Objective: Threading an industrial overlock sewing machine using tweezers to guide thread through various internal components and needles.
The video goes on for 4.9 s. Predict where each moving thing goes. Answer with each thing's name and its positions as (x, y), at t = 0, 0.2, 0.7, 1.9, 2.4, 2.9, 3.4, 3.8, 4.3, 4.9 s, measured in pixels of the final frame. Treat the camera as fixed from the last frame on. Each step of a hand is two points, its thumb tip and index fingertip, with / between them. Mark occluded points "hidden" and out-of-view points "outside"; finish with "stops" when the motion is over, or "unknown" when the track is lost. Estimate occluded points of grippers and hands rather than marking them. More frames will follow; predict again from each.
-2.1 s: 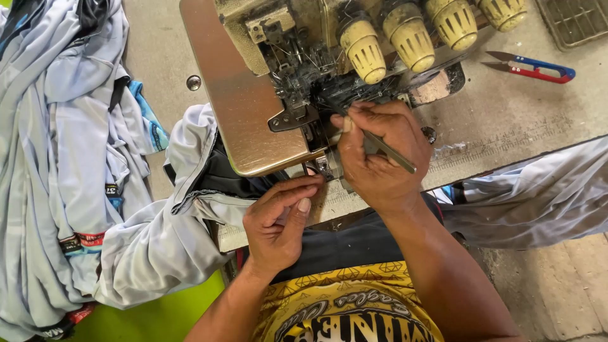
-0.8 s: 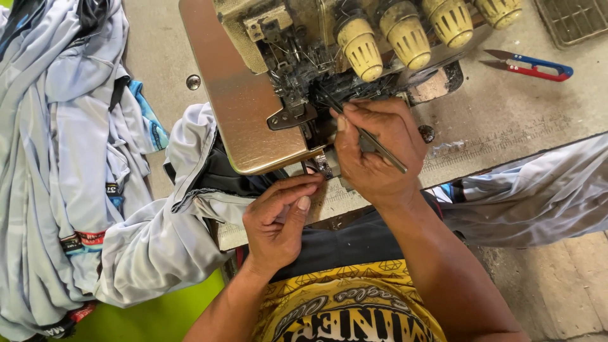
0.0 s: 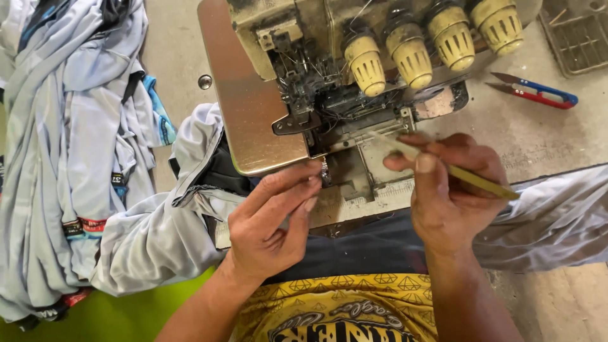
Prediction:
metal tweezers: (442, 166) (431, 186) (455, 167) (439, 156) (462, 144) (468, 170) (378, 128) (370, 122) (368, 124) (366, 128)
thin white thread: (328, 133) (330, 130) (332, 163) (394, 185) (381, 183) (342, 143) (345, 145) (345, 145) (344, 141) (344, 141)
left hand: (308, 197)/(318, 186) (341, 163)/(343, 138) (350, 216)/(355, 218) outside/(521, 339) (471, 324)/(489, 323) (379, 184)/(383, 174) (343, 183)/(347, 176) stops
right hand: (421, 158)/(432, 149) (412, 177)/(422, 165) (455, 165)/(461, 158) (446, 159)/(430, 146) (468, 194)/(464, 119) (465, 195)/(448, 169) (371, 147)/(364, 121) (369, 127)/(356, 112) (365, 126)/(354, 114) (365, 125)/(351, 118)

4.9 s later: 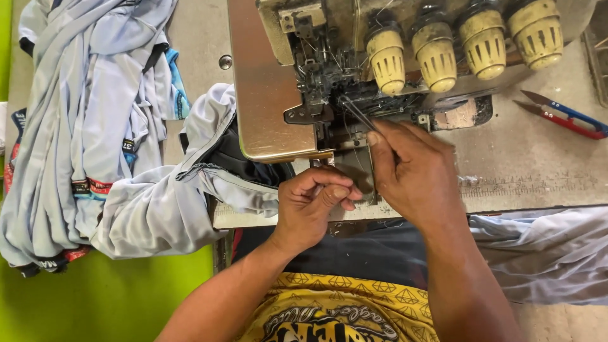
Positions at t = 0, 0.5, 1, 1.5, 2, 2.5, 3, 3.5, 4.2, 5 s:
metal tweezers: (378, 135) (381, 136) (392, 125) (389, 131) (388, 131) (389, 133) (393, 130) (413, 178) (396, 140) (390, 126)
left hand: (348, 186)/(350, 184) (345, 189)/(349, 184) (345, 193)/(350, 186) (347, 192)/(350, 185) (347, 193)/(350, 186) (347, 193)/(350, 186) (347, 194)/(350, 187) (341, 190)/(347, 184) (347, 187)/(351, 179) (333, 184)/(341, 176)
right hand: (377, 131)/(364, 123) (371, 134)/(371, 118) (384, 130)/(386, 112) (382, 132)/(379, 116) (387, 139)/(387, 121) (393, 141)/(391, 124) (390, 132)/(387, 116) (396, 173)/(399, 156) (391, 141)/(388, 123) (385, 130)/(391, 112)

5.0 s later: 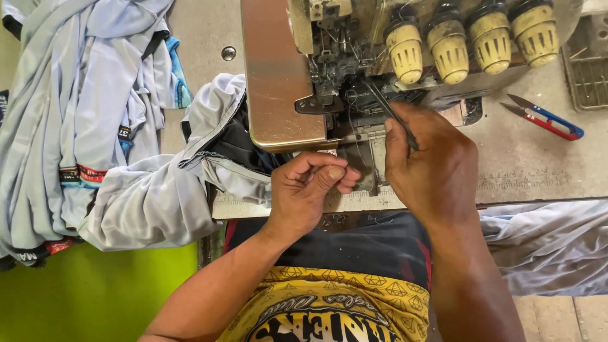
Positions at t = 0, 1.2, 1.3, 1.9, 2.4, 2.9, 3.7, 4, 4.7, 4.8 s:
metal tweezers: (394, 117) (411, 158) (423, 196) (447, 160) (472, 180) (483, 194) (453, 172) (449, 183) (434, 184) (435, 187)
thin white thread: (355, 138) (352, 126) (351, 126) (348, 129) (352, 126) (360, 132) (350, 115) (350, 118) (349, 123) (349, 123)
left hand: (339, 171)/(345, 164) (350, 172)/(355, 164) (356, 177)/(362, 167) (363, 166)/(371, 156) (387, 169)/(393, 162) (409, 191)/(417, 187) (406, 157)/(415, 149) (401, 163)/(411, 156) (398, 172)/(404, 166) (400, 173)/(405, 167)
right hand: (390, 120)/(395, 104) (404, 162)/(397, 149) (402, 189)/(395, 174) (443, 161)/(447, 148) (409, 191)/(423, 146) (414, 190)/(432, 167) (451, 191)/(459, 170) (444, 194)/(449, 176) (429, 189)/(428, 176) (429, 189)/(430, 174)

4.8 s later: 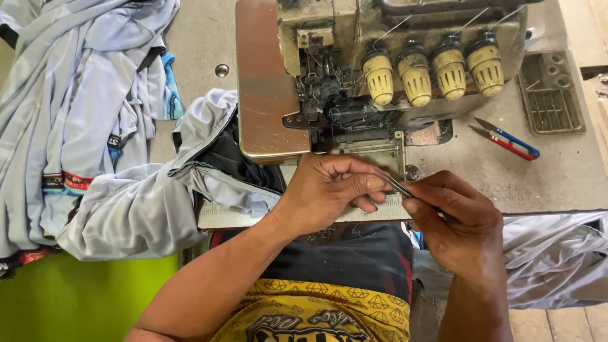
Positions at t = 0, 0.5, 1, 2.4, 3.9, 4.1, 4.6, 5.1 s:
metal tweezers: (411, 197) (411, 195) (416, 201) (394, 147) (404, 171) (420, 158) (356, 151) (363, 148)
thin white thread: (334, 137) (333, 137) (333, 137) (350, 130) (340, 150) (332, 152) (324, 162) hidden
left hand: (380, 183)/(384, 178) (377, 185)/(386, 178) (367, 174)/(375, 168) (311, 203)/(317, 192) (339, 191)/(340, 192) (325, 205)/(326, 201) (316, 204)/(320, 202) (316, 207)/(319, 204)
right hand: (407, 199)/(407, 185) (407, 195)/(405, 190) (405, 207)/(419, 195) (377, 139)/(386, 142) (415, 165)/(407, 152) (416, 145)/(386, 123) (346, 137)/(333, 104) (348, 143)/(345, 98)

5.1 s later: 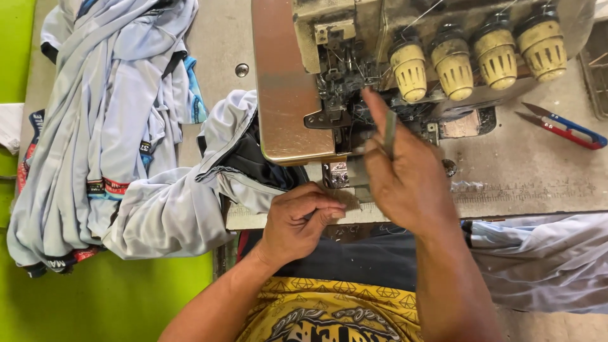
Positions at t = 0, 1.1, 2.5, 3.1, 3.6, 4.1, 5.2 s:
metal tweezers: (389, 147) (453, 177) (473, 216) (466, 211) (427, 154) (414, 149) (403, 157)
thin white thread: hidden (356, 160) (365, 146) (361, 142) (363, 139) (365, 143) (373, 152)
left hand: (340, 211)/(343, 207) (351, 201)/(352, 198) (398, 187)/(410, 177) (399, 189)/(402, 157) (328, 202)/(330, 179) (331, 197)/(336, 179) (331, 198)/(337, 182)
right hand: (372, 142)/(368, 93) (443, 181)/(428, 169) (467, 227)/(472, 213) (455, 228)/(467, 211) (408, 142)/(417, 147) (393, 132)/(401, 139) (392, 139)/(392, 141)

